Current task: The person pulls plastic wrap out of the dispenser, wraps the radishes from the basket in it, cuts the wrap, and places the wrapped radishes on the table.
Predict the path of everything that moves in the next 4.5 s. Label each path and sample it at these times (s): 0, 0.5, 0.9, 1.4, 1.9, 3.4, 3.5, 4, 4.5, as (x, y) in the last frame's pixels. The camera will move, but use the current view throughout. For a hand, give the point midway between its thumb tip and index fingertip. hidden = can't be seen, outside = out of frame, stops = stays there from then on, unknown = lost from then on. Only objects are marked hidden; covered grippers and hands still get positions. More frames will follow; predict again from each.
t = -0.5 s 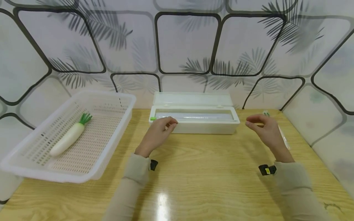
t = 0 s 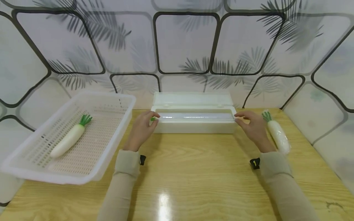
left hand: (159, 119) (162, 120) (163, 120) (162, 120) (163, 119) (163, 109) stops
right hand: (235, 117) (231, 116) (231, 116) (231, 114) (231, 111) (231, 109) (231, 109) (233, 108) (236, 108)

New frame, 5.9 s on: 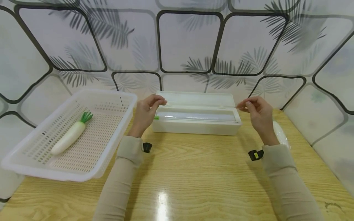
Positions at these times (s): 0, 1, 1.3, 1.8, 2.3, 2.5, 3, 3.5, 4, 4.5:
sheet of clear plastic wrap: (200, 110) (201, 105) (201, 102) (202, 97) (204, 94) (205, 93) (206, 100) (205, 126) (201, 150) (199, 156)
left hand: (164, 101) (163, 87) (162, 82) (161, 72) (158, 63) (157, 61) (153, 76) (156, 133) (158, 178) (159, 191)
right hand: (245, 102) (252, 89) (255, 85) (263, 74) (274, 64) (279, 61) (285, 77) (280, 127) (256, 179) (240, 192)

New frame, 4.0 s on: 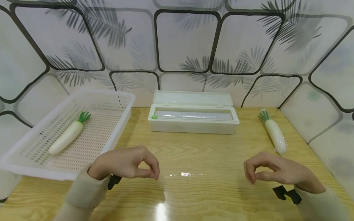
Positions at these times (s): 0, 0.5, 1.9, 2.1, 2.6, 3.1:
sheet of clear plastic wrap: (199, 149) (197, 155) (197, 160) (196, 159) (193, 158) (193, 158)
left hand: (156, 177) (157, 190) (158, 190) (159, 183) (152, 158) (122, 145)
right hand: (253, 177) (238, 190) (240, 157) (243, 139) (231, 171) (231, 183)

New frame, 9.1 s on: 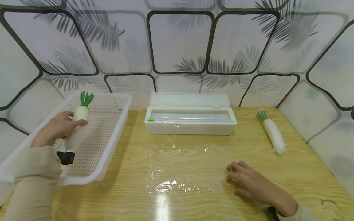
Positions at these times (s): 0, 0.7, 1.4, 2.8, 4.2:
white radish with green top: hidden (89, 120) (103, 121) (145, 134) (181, 156)

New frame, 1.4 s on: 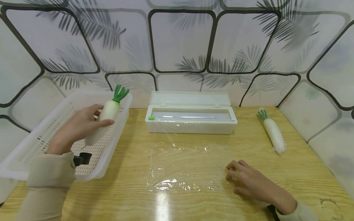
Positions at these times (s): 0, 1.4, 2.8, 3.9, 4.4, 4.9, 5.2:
white radish with green top: (105, 120) (146, 133) (181, 155) (191, 165) (195, 169) stops
left hand: (111, 114) (152, 131) (184, 155) (195, 165) (199, 169) stops

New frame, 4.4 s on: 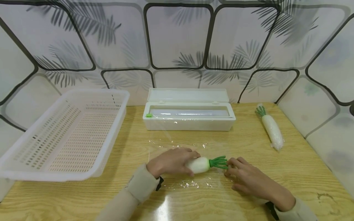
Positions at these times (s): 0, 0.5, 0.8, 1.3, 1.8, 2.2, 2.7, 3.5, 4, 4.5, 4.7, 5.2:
white radish with green top: (193, 166) (193, 166) (193, 168) (190, 161) (192, 163) (191, 160) stops
left hand: (197, 167) (196, 167) (196, 167) (193, 161) (194, 160) (194, 157) (191, 161) (190, 155) (176, 159) (158, 177) (152, 185) (148, 185)
right hand: (227, 182) (227, 181) (227, 182) (228, 181) (228, 181) (228, 181) (227, 182) (227, 180) (231, 183) (234, 189) stops

